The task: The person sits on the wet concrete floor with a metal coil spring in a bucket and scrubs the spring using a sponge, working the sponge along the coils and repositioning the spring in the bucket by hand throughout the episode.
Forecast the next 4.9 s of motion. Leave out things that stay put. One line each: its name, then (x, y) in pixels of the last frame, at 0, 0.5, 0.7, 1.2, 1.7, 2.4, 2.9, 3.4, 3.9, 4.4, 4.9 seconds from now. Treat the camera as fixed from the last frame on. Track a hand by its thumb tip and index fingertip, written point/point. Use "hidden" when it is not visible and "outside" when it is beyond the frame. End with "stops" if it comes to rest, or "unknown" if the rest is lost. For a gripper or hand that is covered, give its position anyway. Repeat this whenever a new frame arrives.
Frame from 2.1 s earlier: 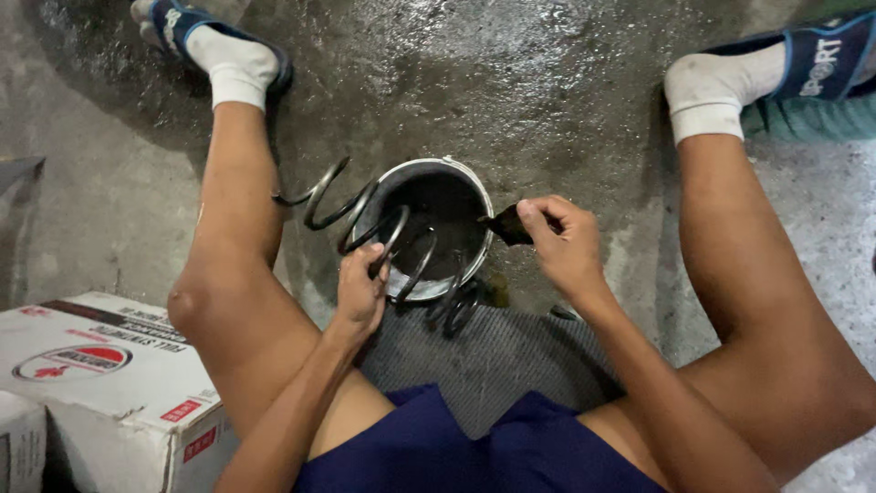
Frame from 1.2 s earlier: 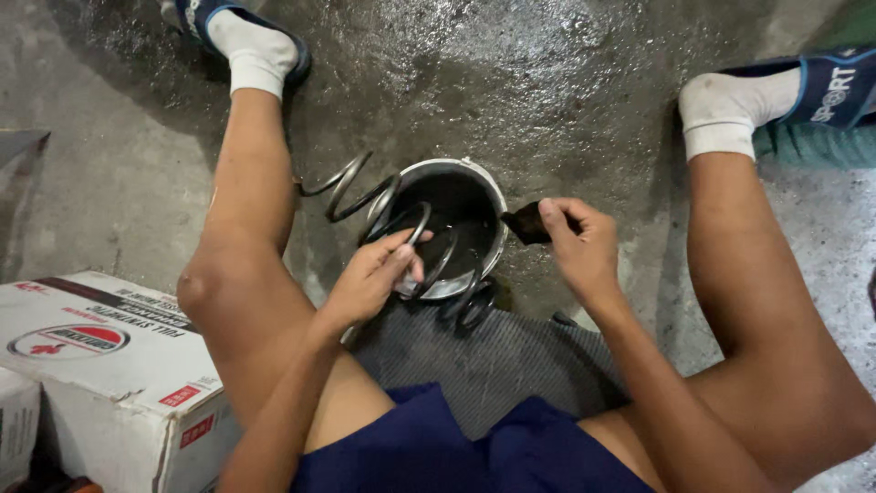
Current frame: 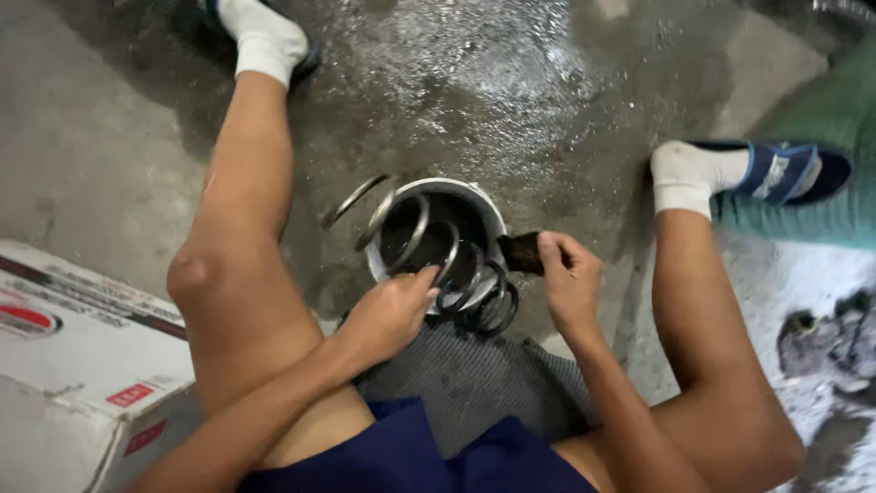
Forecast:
metal coil spring: (427, 260) (441, 246) (433, 245) (419, 235) (424, 242) (425, 242) (422, 243) (420, 243) stops
yellow and black scouring sheet: (521, 252) (528, 239) (495, 241) (474, 245) (468, 235) (478, 241) (473, 240) (484, 240) (483, 245) (474, 235) (474, 237)
left hand: (432, 296)/(433, 271) (470, 238)/(467, 255) (460, 239)/(468, 250) (448, 233)/(453, 246) (452, 227)/(460, 241) (451, 227)/(460, 237) (450, 227)/(457, 242) (450, 226)/(449, 246) (454, 226)/(452, 247) stops
right hand: (545, 238)/(538, 241) (551, 232)/(538, 229) (513, 247)/(508, 239) (470, 298)/(483, 254) (471, 275)/(482, 233) (504, 283)/(484, 250) (502, 271)/(485, 244) (486, 290)/(492, 253) (482, 285)/(486, 250) (499, 255)/(485, 230) (491, 264)/(483, 233)

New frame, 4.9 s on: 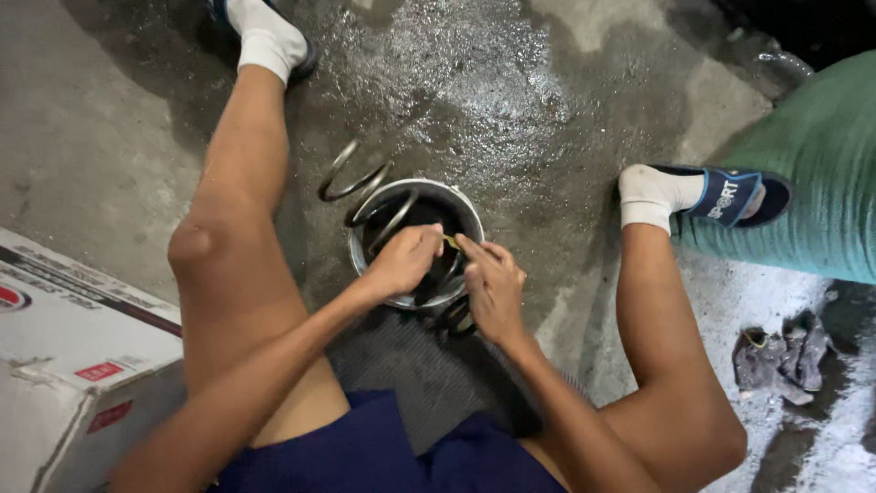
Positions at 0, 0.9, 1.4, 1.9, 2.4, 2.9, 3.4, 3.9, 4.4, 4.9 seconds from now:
metal coil spring: (400, 240) (401, 241) (393, 237) (390, 241) (402, 240) (407, 241) (389, 243) (371, 244) stops
yellow and black scouring sheet: (452, 242) (455, 255) (448, 260) (443, 242) (447, 273) (457, 283) (444, 288) (430, 292) (424, 286) (423, 316)
left hand: (435, 229)/(433, 257) (432, 227)/(432, 250) (427, 224)/(423, 247) (418, 238)/(418, 260) (431, 239)/(441, 245) (446, 308)/(442, 264) (437, 279)/(436, 267) (422, 279)/(413, 258) (416, 289)/(412, 269) (418, 293)/(416, 292)
right hand: (466, 268)/(461, 240) (436, 321)/(464, 261) (436, 301)/(457, 255) (439, 268)/(451, 241) (460, 268)/(467, 243) (476, 277)/(473, 273) (438, 289)/(454, 270) (414, 302)/(415, 285) (418, 298)/(427, 278) (428, 291)/(431, 290)

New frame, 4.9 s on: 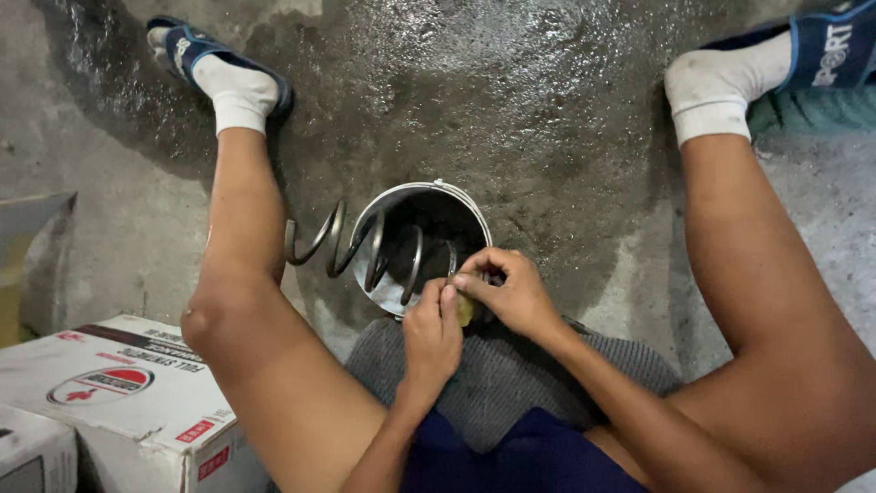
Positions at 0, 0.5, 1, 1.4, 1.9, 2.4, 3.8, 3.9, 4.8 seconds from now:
metal coil spring: (390, 257) (392, 255) (393, 252) (394, 253) (395, 257) (394, 256) (399, 244) (407, 244) (376, 257)
yellow and black scouring sheet: (463, 308) (460, 300) (463, 277) (466, 279) (465, 279) (464, 278) (478, 251) (477, 256) hidden
left hand: (449, 288)/(451, 285) (438, 287)/(458, 282) (433, 287)/(453, 285) (435, 287)/(450, 289) (468, 302)/(454, 280) (463, 299)/(460, 269) (471, 244)/(467, 263) (467, 252)/(469, 264) (401, 226)/(416, 215)
right hand: (460, 282)/(466, 278) (454, 274)/(469, 273) (464, 253)/(476, 261) (466, 249)/(478, 263) (457, 290)/(467, 286) (468, 262)/(482, 268) (503, 236)/(495, 239) (515, 224)/(502, 226) (436, 304)/(437, 273)

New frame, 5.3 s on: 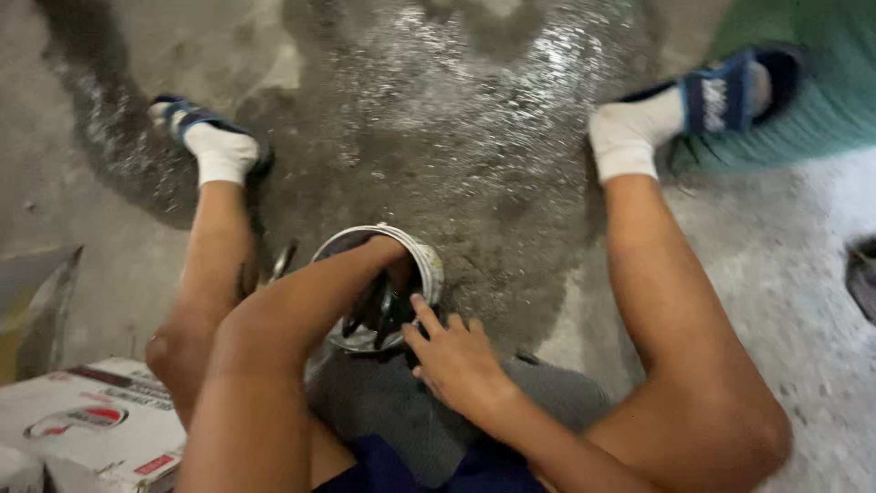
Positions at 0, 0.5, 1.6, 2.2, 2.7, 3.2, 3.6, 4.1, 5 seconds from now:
yellow and black scouring sheet: hidden hidden (490, 251) (418, 233) (431, 244) (428, 216) (426, 237) (433, 284) (433, 284)
yellow and black scouring sheet: hidden hidden (423, 240) (443, 265) (449, 272) (445, 261) (450, 262) (475, 259) (513, 231)
left hand: (426, 287)/(419, 284) (432, 285)/(431, 285) (413, 245)/(421, 224) (401, 242)/(426, 220) (415, 252)/(423, 242) (415, 229)/(420, 214) (413, 243)/(410, 227) (427, 246)/(432, 242) (442, 262)/(407, 220)
right hand: (420, 374)/(407, 330) (430, 360)/(417, 321) (479, 263)/(472, 256) (470, 277)/(450, 256) (454, 279)/(454, 231) (462, 253)/(462, 256) (467, 256)/(467, 250) (490, 241)/(482, 236) (528, 217)/(510, 219)

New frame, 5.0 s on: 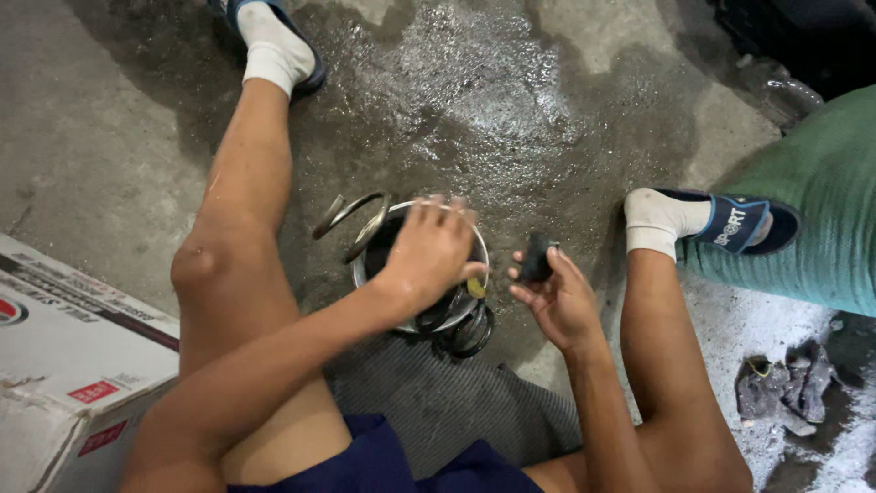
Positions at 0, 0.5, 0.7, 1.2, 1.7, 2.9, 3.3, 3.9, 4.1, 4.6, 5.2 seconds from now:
metal coil spring: (407, 274) (407, 274) (405, 273) (400, 272) (399, 264) (410, 270) (372, 265) (341, 256) (334, 255) (340, 253) (341, 249)
yellow and black scouring sheet: (537, 260) (522, 258) (506, 263) (451, 300) (443, 287) (497, 293) (444, 292) (434, 293) (421, 319) (426, 307) (411, 315)
left hand: (485, 267)/(467, 215) (474, 244)/(471, 243) (455, 247)/(451, 245) (452, 243)/(434, 252) (446, 238)/(430, 244) (485, 300)/(480, 295) (422, 305)/(438, 290) (410, 312)/(425, 288) (395, 329)/(416, 308) (403, 319)/(419, 298) (404, 309)/(404, 293)
right hand: (558, 254)/(537, 249) (537, 256)/(523, 253) (511, 272)/(508, 268) (446, 332)/(459, 290) (427, 314)/(460, 279) (531, 281)/(502, 253) (463, 310)/(452, 305) (446, 294)/(430, 291) (441, 291)/(423, 289) (442, 290)/(426, 290) (438, 289)/(429, 284)

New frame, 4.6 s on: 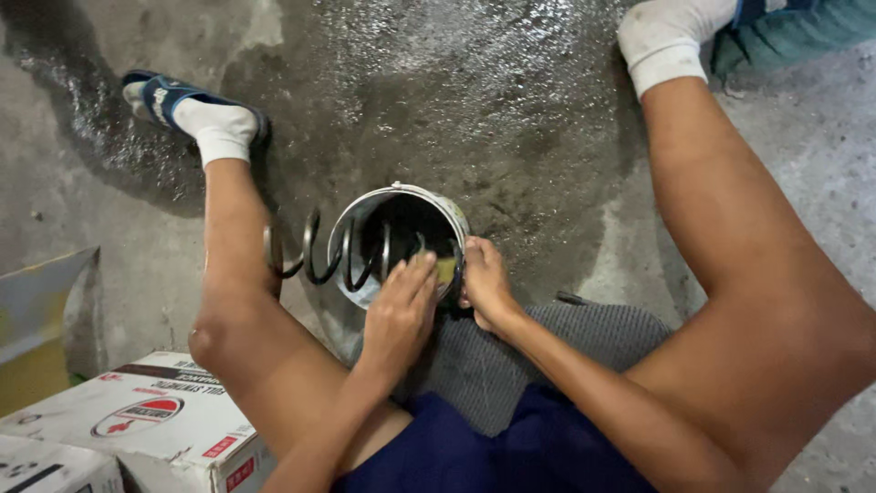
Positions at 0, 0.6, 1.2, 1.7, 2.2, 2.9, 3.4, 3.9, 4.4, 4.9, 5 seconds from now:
metal coil spring: (370, 255) (369, 251) (379, 255) (394, 242) (393, 233) (372, 238) (386, 238) (405, 232) (402, 233) (402, 228) (401, 225)
yellow and black scouring sheet: (443, 271) (431, 286) (439, 255) (453, 260) (435, 236) (422, 257) (428, 232) (454, 258) (447, 215) hidden hidden
left hand: (428, 293)/(431, 266) (419, 284)/(416, 268) (429, 252)/(437, 265) (444, 258)/(456, 260) (434, 233)/(456, 240) (424, 256)/(432, 249) (431, 219)/(447, 236) (441, 252)/(454, 230) (437, 223)/(456, 226) (440, 198)/(460, 208) (436, 227)/(455, 222)
right hand: (471, 241)/(458, 248) (468, 242)/(460, 241) (479, 241)/(467, 239) (491, 229)/(472, 225) (484, 225)/(469, 215) (465, 223)/(459, 208) (484, 224)/(478, 209) (502, 214)/(492, 198) (494, 217)/(482, 202) (488, 208)/(475, 192) (486, 201)/(472, 189)

